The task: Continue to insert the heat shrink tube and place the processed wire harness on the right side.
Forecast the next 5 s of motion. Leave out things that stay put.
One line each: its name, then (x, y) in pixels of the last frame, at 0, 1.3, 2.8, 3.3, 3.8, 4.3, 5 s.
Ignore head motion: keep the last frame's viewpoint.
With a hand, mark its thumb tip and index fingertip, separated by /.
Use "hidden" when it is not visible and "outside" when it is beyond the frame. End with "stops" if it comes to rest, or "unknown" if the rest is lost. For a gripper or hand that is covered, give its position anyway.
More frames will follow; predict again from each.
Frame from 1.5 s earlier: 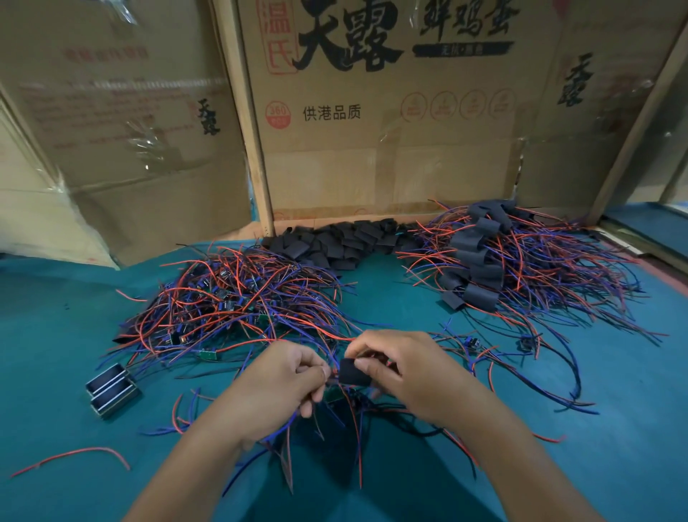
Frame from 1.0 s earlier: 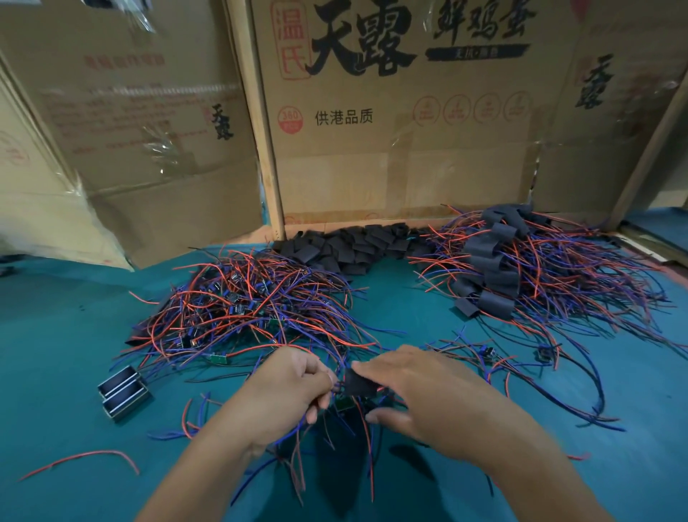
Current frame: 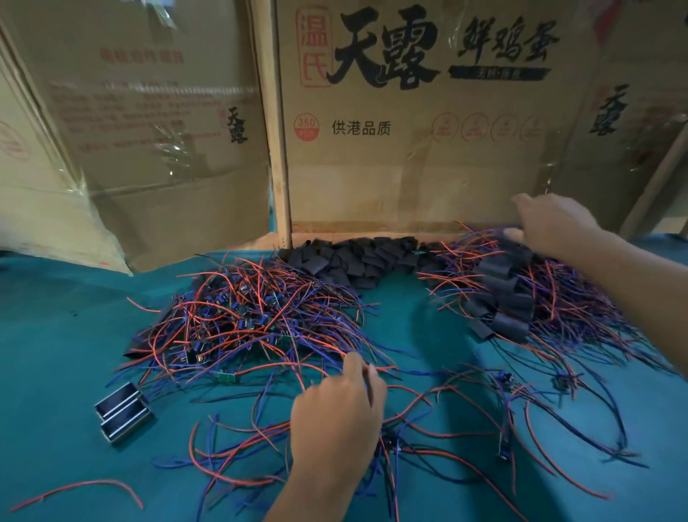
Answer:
black heat shrink tube: hidden (401, 365) (434, 352) (434, 354) (429, 357) (426, 352) (373, 418)
red and blue wire harness: hidden hidden (250, 331) (317, 328) (323, 329) (337, 326) (333, 329)
left hand: (374, 384)/(362, 391) (403, 380)/(395, 372) (251, 334)/(238, 342) (320, 327)/(311, 318) (332, 341)/(313, 314) (328, 342)/(341, 316) (374, 357)/(336, 310)
right hand: (509, 227)/(526, 208) (407, 351)/(401, 347) (439, 343)/(428, 354) (437, 346)/(430, 357) (433, 350)/(421, 354) (429, 353)/(415, 340) (374, 423)/(357, 407)

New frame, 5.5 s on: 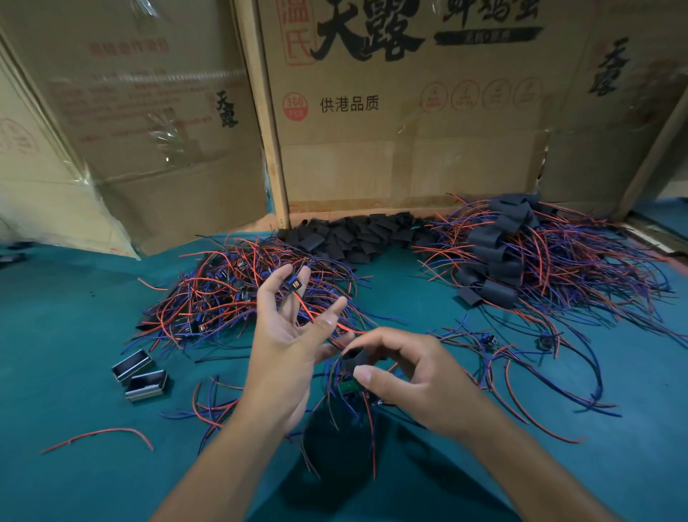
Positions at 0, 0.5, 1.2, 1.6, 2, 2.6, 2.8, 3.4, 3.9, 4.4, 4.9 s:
black heat shrink tube: (354, 363) (385, 332) (383, 337) (373, 352) (387, 360) (392, 335) (391, 332) (386, 337) (401, 312) hidden hidden
red and blue wire harness: (295, 285) (301, 312) (303, 313) (321, 313) (332, 315) (358, 327) (362, 325) (369, 335) (381, 310) hidden hidden
left hand: (332, 313)/(297, 266) (333, 312)/(303, 258) (332, 309)/(307, 261) (356, 314)/(352, 277) (377, 328)/(362, 276) (327, 306)/(336, 290) (338, 307)/(339, 290) (363, 322)/(364, 299) (357, 312)/(343, 281) (393, 333)/(390, 310) (377, 339)/(378, 333)
right hand: (356, 367)/(346, 353) (384, 344)/(375, 327) (379, 350)/(376, 317) (363, 359)/(358, 337) (356, 347)/(358, 355) (380, 342)/(376, 318) (378, 340)/(374, 313) (371, 345)/(369, 319) (395, 313)/(396, 304) (434, 208)/(448, 192) (333, 264)/(353, 267)

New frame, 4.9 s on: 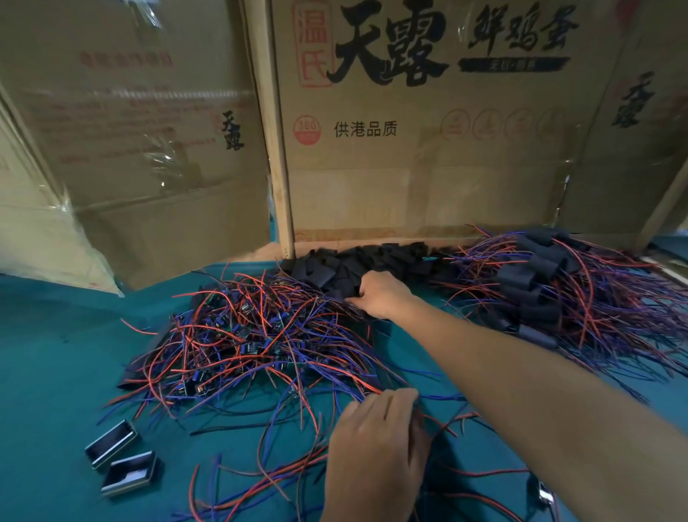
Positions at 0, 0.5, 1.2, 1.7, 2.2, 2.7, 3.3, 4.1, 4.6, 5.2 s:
black heat shrink tube: hidden (416, 341) (465, 398) (469, 396) (475, 387) (478, 386) (476, 401) (454, 406) (451, 413) (457, 395)
red and blue wire harness: hidden hidden hidden (290, 331) (313, 328) (314, 343) (299, 340) (327, 337) (361, 353) (403, 380)
left hand: (419, 412)/(417, 401) (429, 417)/(418, 395) (272, 338)/(270, 334) (304, 338)/(292, 319) (337, 332)/(317, 329) (330, 342)/(321, 325) (338, 346)/(307, 313) (373, 357)/(337, 310) (401, 359)/(299, 284) (397, 376)/(391, 354)
right hand: (345, 301)/(369, 305) (399, 327)/(414, 324) (473, 354)/(428, 369) (473, 352)/(433, 376) (486, 347)/(442, 373) (484, 349)/(442, 379) (469, 371)/(443, 376) (414, 401)/(450, 426) (415, 403)/(430, 418) (432, 401)/(432, 393)

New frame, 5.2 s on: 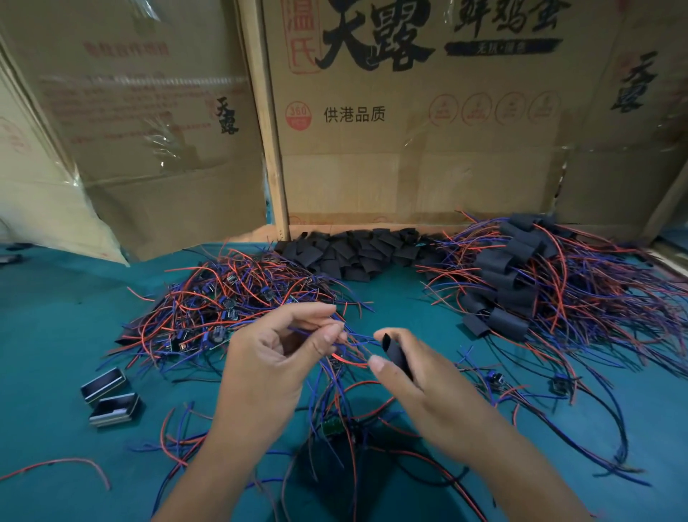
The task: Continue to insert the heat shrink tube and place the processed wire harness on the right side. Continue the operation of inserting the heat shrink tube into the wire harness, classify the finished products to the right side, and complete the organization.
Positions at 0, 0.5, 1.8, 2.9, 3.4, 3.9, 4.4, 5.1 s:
black heat shrink tube: (397, 356) (390, 359) (427, 345) (400, 366) (399, 370) (403, 354) (412, 347) hidden
red and blue wire harness: (342, 337) (347, 345) (338, 327) (377, 361) (381, 364) (384, 346) (395, 336) hidden
left hand: (335, 333)/(334, 314) (338, 331)/(336, 313) (324, 322)/(320, 294) (372, 351)/(387, 349) (378, 363)/(389, 357) (382, 367)/(401, 353) (414, 382)/(417, 343) (394, 374)/(383, 331)
right hand: (369, 359)/(376, 354) (358, 372)/(367, 353) (399, 347)/(429, 354) (366, 385)/(387, 362) (368, 385)/(380, 358) (373, 362)/(374, 315) (407, 357)/(396, 302) (400, 226)/(414, 226)

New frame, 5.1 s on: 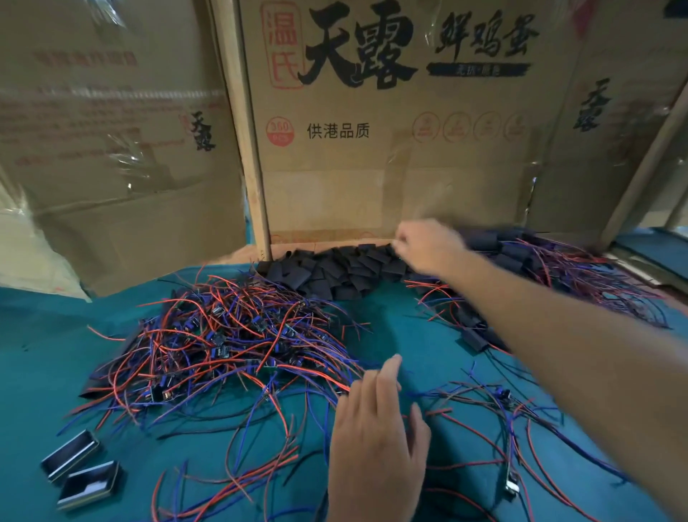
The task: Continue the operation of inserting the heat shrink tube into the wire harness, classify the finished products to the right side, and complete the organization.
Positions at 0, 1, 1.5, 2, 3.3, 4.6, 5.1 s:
black heat shrink tube: hidden (402, 397) (390, 425) (421, 410) (441, 386) (381, 420) (374, 443)
red and blue wire harness: hidden hidden hidden hidden (288, 329) (250, 332) (249, 329)
right hand: (393, 243)/(405, 242) (385, 402)/(402, 429) (406, 401)/(377, 417) (414, 382)/(385, 400) (440, 371)/(416, 366) (376, 442)/(364, 393) (371, 464)/(350, 407)

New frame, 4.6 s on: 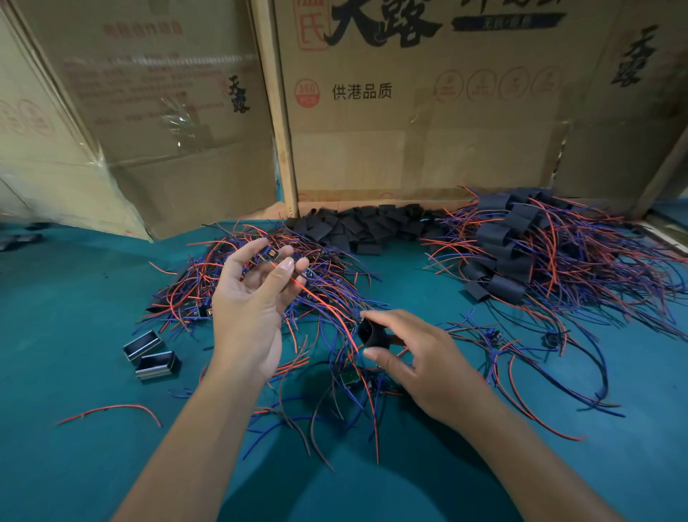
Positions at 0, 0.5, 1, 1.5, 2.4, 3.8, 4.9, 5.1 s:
black heat shrink tube: (373, 334) (365, 349) (396, 312) (414, 303) (419, 307) hidden hidden hidden
red and blue wire harness: (270, 255) (269, 252) (360, 270) (400, 291) (400, 294) hidden hidden hidden
black heat shrink tube: (369, 249) (369, 249) (369, 249) (369, 249) (369, 249) (369, 249) (399, 336) (405, 331)
left hand: (288, 262)/(267, 242) (287, 261)/(265, 238) (351, 278)/(358, 255) (400, 309)/(408, 277) (399, 309)/(409, 293) (371, 310)/(372, 319) (408, 353)/(397, 304) (420, 345)/(397, 291)
right hand: (367, 348)/(361, 314) (360, 362)/(349, 322) (383, 322)/(386, 296) (404, 307)/(405, 277) (399, 309)/(409, 292) (429, 198)/(430, 199) (399, 315)/(381, 333) (402, 308)/(376, 323)

